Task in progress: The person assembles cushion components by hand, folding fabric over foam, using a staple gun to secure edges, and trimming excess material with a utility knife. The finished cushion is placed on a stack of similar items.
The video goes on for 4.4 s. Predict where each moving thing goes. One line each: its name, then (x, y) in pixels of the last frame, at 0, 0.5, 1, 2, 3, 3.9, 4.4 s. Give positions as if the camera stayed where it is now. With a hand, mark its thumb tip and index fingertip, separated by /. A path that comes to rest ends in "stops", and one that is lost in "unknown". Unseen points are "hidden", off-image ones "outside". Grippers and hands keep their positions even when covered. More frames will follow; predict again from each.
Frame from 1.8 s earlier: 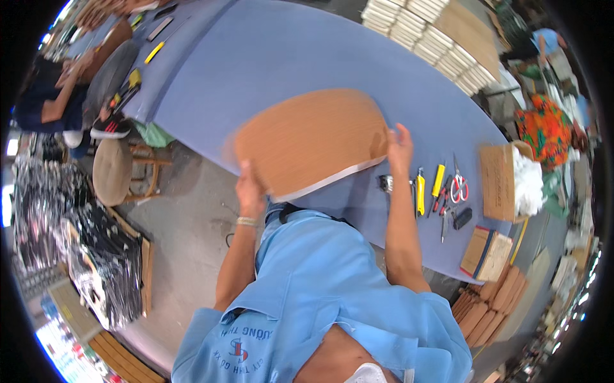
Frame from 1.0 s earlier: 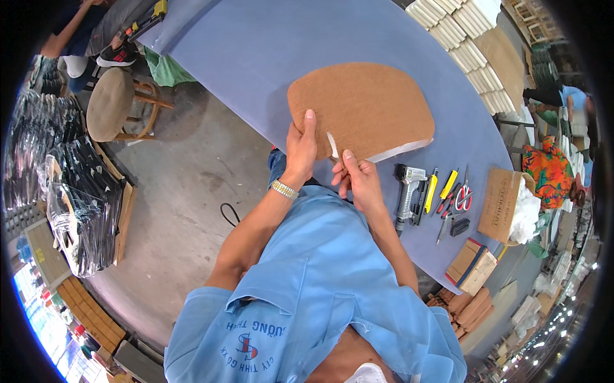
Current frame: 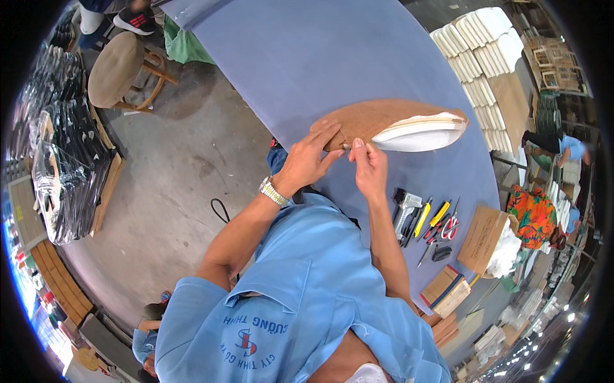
brown fabric-covered cushion: (391, 125) (396, 114) (394, 113) (399, 121) (389, 115) (377, 113) (372, 118)
plain yellow utility knife: (439, 214) (439, 214) (439, 214) (439, 214) (458, 170) (362, 99) (357, 98)
left hand: (340, 155)/(336, 127) (334, 136)/(337, 110) (333, 137)/(328, 108) (323, 124)/(308, 108) (344, 124)/(333, 103) (340, 126)/(333, 103) (336, 128)/(327, 102)
right hand: (357, 140)/(353, 160) (353, 124)/(356, 119) (337, 128)/(344, 126) (332, 150)/(334, 148) (451, 181)/(454, 168) (371, 108)/(363, 96) (366, 104)/(359, 98)

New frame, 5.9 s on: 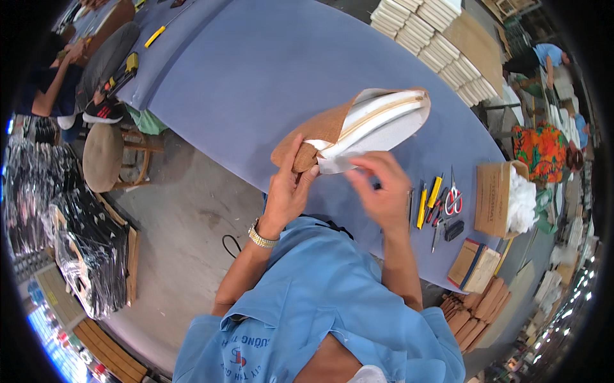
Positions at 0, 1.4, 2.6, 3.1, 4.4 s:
brown fabric-covered cushion: (353, 129) (332, 110) (319, 139) (319, 139) (337, 138)
left hand: (316, 168)/(297, 134) (278, 152)/(274, 125) (187, 243)/(186, 234) outside (276, 132)/(278, 140)
right hand: (349, 171)/(356, 159) (354, 257)/(354, 259) (241, 201)/(249, 192) (332, 247)/(333, 241) (324, 163)/(308, 176)

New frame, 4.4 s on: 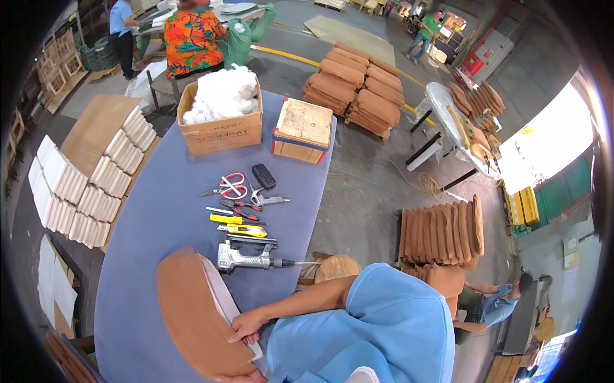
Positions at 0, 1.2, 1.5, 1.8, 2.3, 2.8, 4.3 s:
brown fabric-covered cushion: (204, 314) (191, 333) (194, 341) (193, 345) (191, 352) (185, 350) (179, 354)
left hand: (216, 357)/(222, 351) (250, 352)/(235, 361) (243, 343)/(227, 355) (245, 349)/(230, 351) (237, 353)/(218, 368) (235, 359)/(215, 365) (217, 379)/(208, 372)
right hand: (227, 342)/(243, 345) (225, 349)/(244, 342) (222, 349)/(239, 339) (223, 356)/(238, 346) (222, 356)/(236, 349) (224, 363)/(233, 355) (225, 368)/(233, 363)

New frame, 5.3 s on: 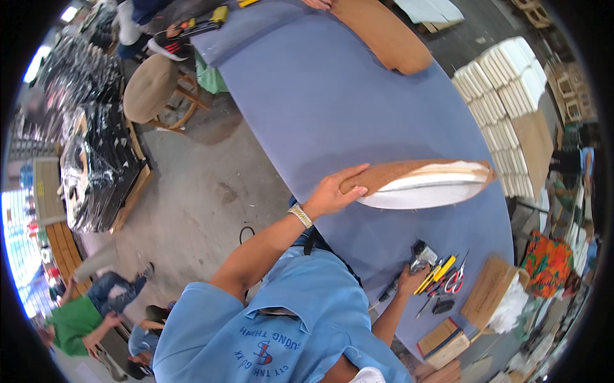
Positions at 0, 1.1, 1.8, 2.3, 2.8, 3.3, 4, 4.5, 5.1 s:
brown fabric-covered cushion: (418, 183) (419, 193) (415, 195) (415, 194) (419, 194) (422, 194) (411, 208) (387, 254) (394, 245)
silver pneumatic staple gun: (416, 263) (391, 243) (381, 242) (374, 244) (371, 241) (401, 260) (415, 279) stops
left hand: (363, 191)/(364, 165) (367, 212)/(374, 179) (361, 221)/(375, 185) (352, 222)/(375, 188) (350, 218)/(374, 185) (363, 212)/(377, 180) (338, 219)/(352, 189) (353, 273)/(373, 231) (394, 266)/(422, 243)
right hand: (407, 265)/(426, 263) (372, 253)/(380, 246) (364, 254)/(374, 243) (362, 251)/(369, 241) (357, 247)/(367, 237) (387, 265)/(400, 257) (469, 215)/(461, 218) (421, 265)/(437, 256) (419, 258)/(421, 265)

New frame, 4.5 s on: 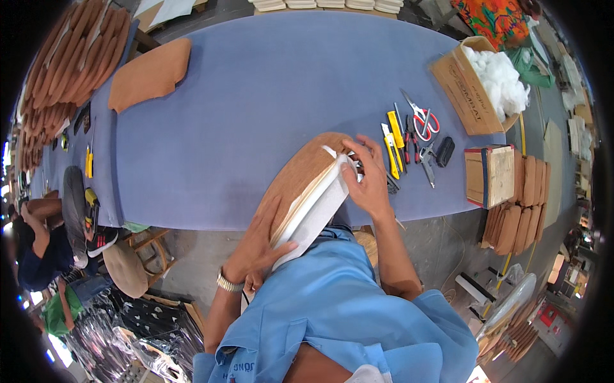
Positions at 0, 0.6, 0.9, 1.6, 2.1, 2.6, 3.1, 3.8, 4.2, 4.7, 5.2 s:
brown fabric-covered cushion: (302, 201) (298, 188) (294, 186) (296, 191) (300, 188) (302, 184) (312, 184) (301, 187) (295, 190) stops
left hand: (296, 244)/(276, 199) (324, 199)/(323, 154) (323, 199)/(325, 151) (329, 200)/(330, 155) (321, 206)/(323, 156) (321, 204)/(323, 151) (317, 188)/(335, 147) (325, 189)/(332, 141) (333, 200)/(328, 145) (336, 203)/(327, 157) (328, 200)/(333, 167)
right hand: (347, 168)/(348, 145) (332, 169)/(346, 169) (339, 165)/(347, 170) (353, 163)/(355, 160) (355, 158)/(347, 147) (343, 178)/(336, 158) (349, 175)/(349, 146) (323, 173)/(345, 180) (334, 166)/(346, 174) (352, 166)/(358, 180) (345, 171)/(356, 178)

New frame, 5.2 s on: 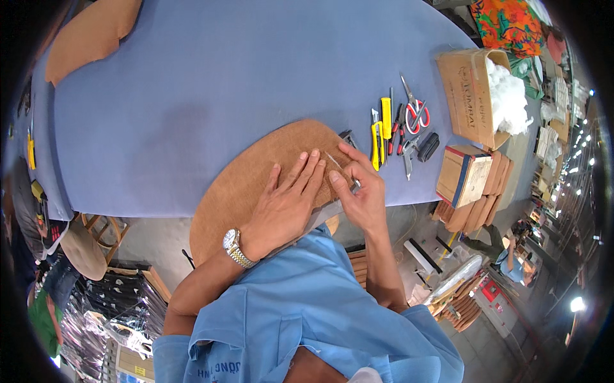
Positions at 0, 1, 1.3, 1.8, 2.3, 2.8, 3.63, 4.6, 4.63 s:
brown fabric-covered cushion: (266, 189) (284, 185) (286, 181) (291, 173) (288, 171) (286, 176) (288, 180) (284, 173) (285, 172)
silver pneumatic staple gun: (359, 167) (359, 167) (359, 167) (359, 167) (359, 167) (359, 167) (341, 160) (360, 204) (360, 204)
left hand: (309, 201)/(318, 162) (257, 188)/(254, 156) (306, 175)/(310, 141) (325, 178)/(314, 132) (320, 167)/(312, 127) (326, 167)/(313, 124) (324, 163)/(320, 121) (317, 178)/(326, 129) (317, 178)/(327, 128)
right hand: (333, 172)/(344, 180) (335, 174)/(337, 183) (338, 170)/(339, 181) (324, 168)/(321, 173) (319, 166)/(316, 173) (322, 163)/(315, 170) (333, 176)/(349, 148) (346, 215)/(355, 174) (346, 215)/(354, 174)

